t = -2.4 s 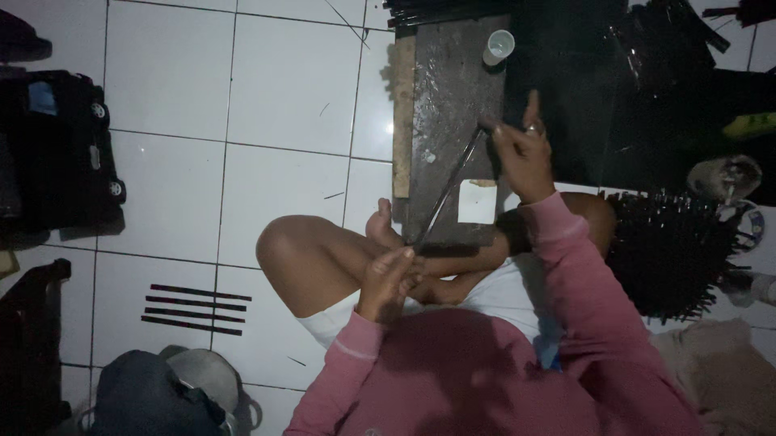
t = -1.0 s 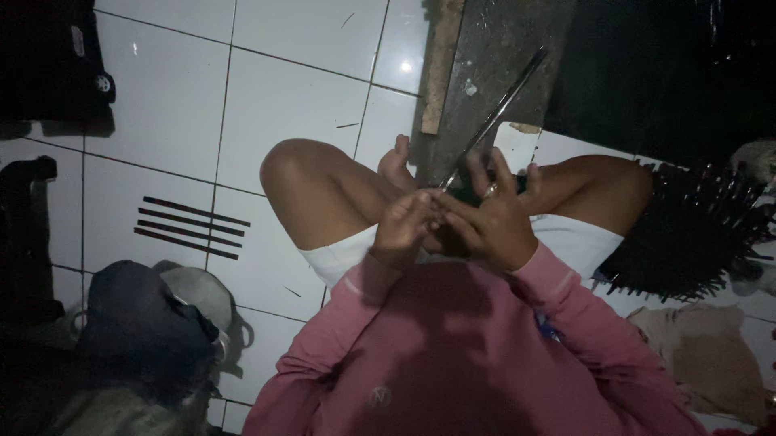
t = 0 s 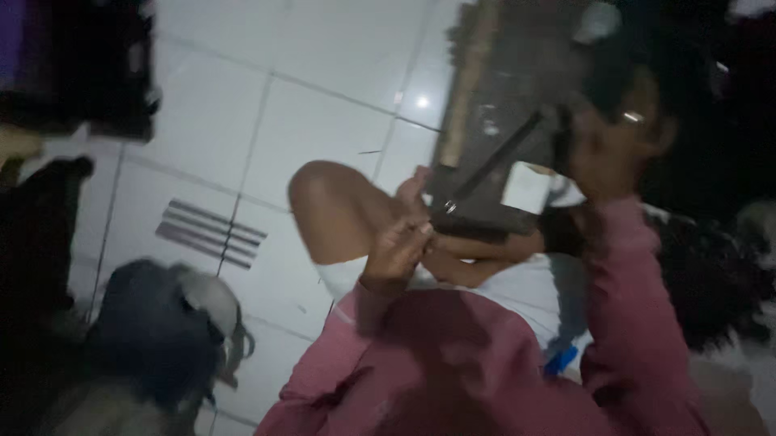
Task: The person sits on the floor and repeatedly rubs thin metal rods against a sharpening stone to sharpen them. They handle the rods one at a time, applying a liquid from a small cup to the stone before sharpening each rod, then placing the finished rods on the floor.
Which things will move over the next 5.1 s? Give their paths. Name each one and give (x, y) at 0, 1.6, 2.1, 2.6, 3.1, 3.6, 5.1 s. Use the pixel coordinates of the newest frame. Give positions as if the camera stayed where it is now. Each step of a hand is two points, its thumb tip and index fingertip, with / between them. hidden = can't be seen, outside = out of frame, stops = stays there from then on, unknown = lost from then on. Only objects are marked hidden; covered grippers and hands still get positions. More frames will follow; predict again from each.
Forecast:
thin flat dark rod: (490, 163) (217, 204) stops
thin flat dark rod: hidden hidden hidden hidden (603, 6) (519, 150) (507, 172)
left hand: (425, 231)/(435, 230) (263, 145)/(257, 134) outside outside (529, 65)/(521, 42) (463, 198)/(472, 165) (449, 241)/(450, 232)
right hand: (581, 119)/(579, 101) (590, 181)/(595, 165) (615, 206)/(622, 186) (604, 214)/(612, 192) (616, 204)/(627, 183) (606, 73)/(622, 41) (569, 133)/(558, 124)

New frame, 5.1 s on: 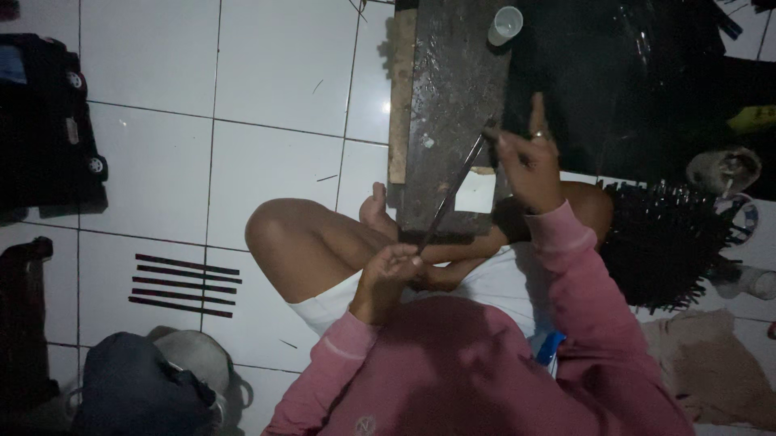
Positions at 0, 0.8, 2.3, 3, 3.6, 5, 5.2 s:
thin flat dark rod: (456, 185) (454, 189) (459, 176) (415, 202) (159, 254) (187, 249) (187, 249)
left hand: (415, 260)/(416, 249) (410, 258)/(421, 256) (412, 256)/(422, 253) (369, 264)/(378, 252) (189, 261)/(187, 252) outside outside
right hand: (502, 141)/(492, 132) (466, 200)/(457, 188) (431, 255)/(428, 231) (531, 122)/(553, 99) (555, 145)/(566, 139) (567, 193)/(570, 173) (566, 190)/(570, 172)

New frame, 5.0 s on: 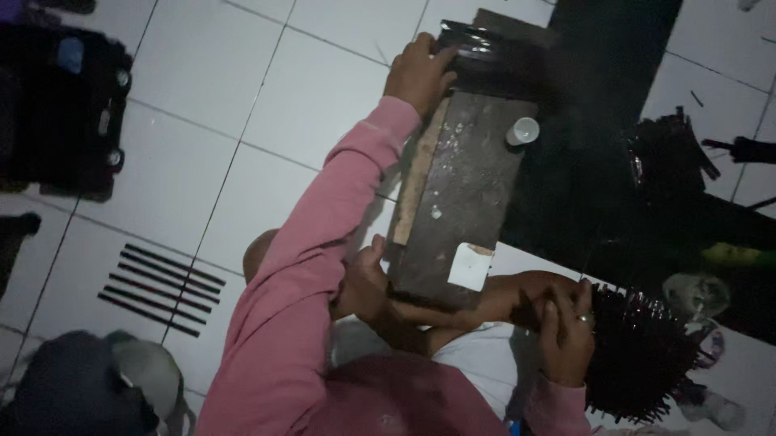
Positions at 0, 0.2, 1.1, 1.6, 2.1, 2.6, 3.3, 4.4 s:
thin flat dark rod: hidden hidden (483, 70) (443, 231) (432, 242) (433, 240) (433, 243) (440, 240)
left hand: (454, 76)/(456, 47) (457, 80)/(456, 55) (433, 128)/(433, 119) (388, 290)/(393, 278) (384, 306)/(387, 297) (385, 306)/(388, 308) (381, 310)/(390, 314) (385, 314)/(395, 315)
right hand: (549, 305)/(554, 287) (548, 302)/(554, 286) (533, 312)/(539, 293) (522, 274)/(528, 251) (505, 160)/(512, 143) (498, 149)/(511, 135) (512, 189)/(499, 192) (417, 306)/(413, 287)

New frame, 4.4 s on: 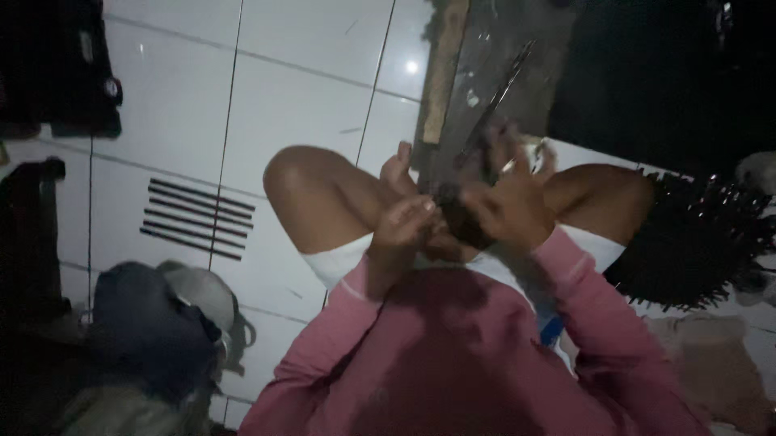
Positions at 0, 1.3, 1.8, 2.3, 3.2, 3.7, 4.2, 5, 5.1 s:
thin flat dark rod: (487, 116) (477, 125) (339, 114) (193, 159) (192, 169) (184, 171) (195, 173) stops
left hand: (429, 206)/(439, 208) (430, 206)/(436, 204) (299, 189)/(306, 169) (222, 168)/(222, 165) (227, 176)/(231, 177) (215, 175)/(221, 176) (232, 177)/(244, 182) (464, 53)/(438, 24) (468, 45)/(436, 25)
right hand: (465, 193)/(458, 174) (522, 92)/(521, 78) (552, 76)/(570, 44) (557, 97)/(562, 84) (569, 97)/(574, 93) (565, 110)/(565, 100) (559, 124)/(564, 102) (516, 133)/(586, 91) (515, 132)/(584, 90)

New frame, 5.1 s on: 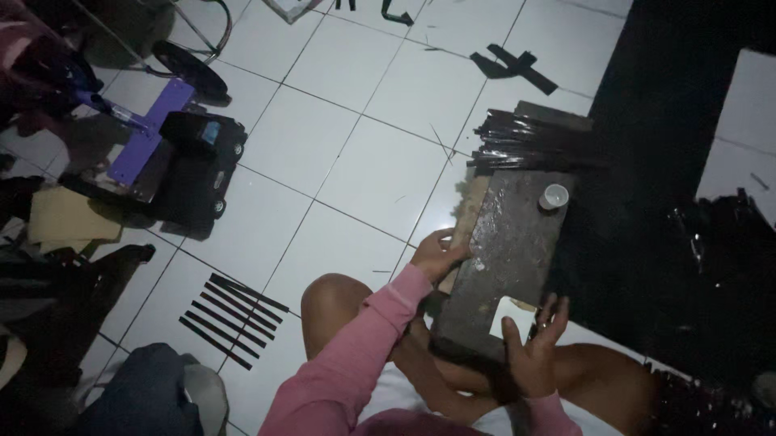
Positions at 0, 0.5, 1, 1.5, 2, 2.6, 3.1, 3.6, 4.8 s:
left hand: (473, 250)/(454, 231) (499, 130)/(498, 108) (498, 128)/(494, 122) (432, 321)/(428, 312) (418, 328)/(420, 317) (420, 331)/(422, 335) (420, 337)/(423, 340) (419, 341)/(421, 344) (418, 353)/(430, 347)
right hand: (507, 320)/(563, 299) (507, 321)/(560, 299) (506, 323)/(555, 297) (541, 319)/(581, 299) (542, 223)/(550, 204) (539, 215)/(556, 204) (553, 274)/(544, 277) (538, 282)/(535, 273) (433, 361)/(430, 338)

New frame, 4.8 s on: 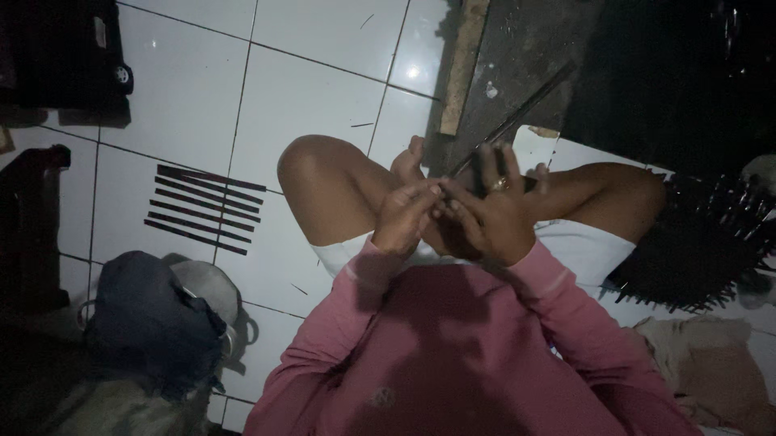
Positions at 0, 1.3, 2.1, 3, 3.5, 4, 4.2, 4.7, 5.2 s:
thin flat dark rod: (507, 124) (206, 77) (211, 145) (200, 134) stops
left hand: (434, 192)/(446, 184) (195, 152)/(194, 141) (232, 159)/(241, 164) (162, 155)/(142, 157) (169, 154)/(145, 157) (151, 151)/(129, 157) (151, 148)/(135, 149) (94, 151)/(63, 139) (109, 149)/(82, 136)
right hand: (457, 196)/(450, 173) (538, 168)/(540, 151) (542, 152)/(562, 139) (551, 137)/(562, 115) (545, 158)/(545, 141) (542, 161)/(539, 141) (558, 130)/(555, 116) (541, 99)/(554, 109) (524, 105)/(523, 94)

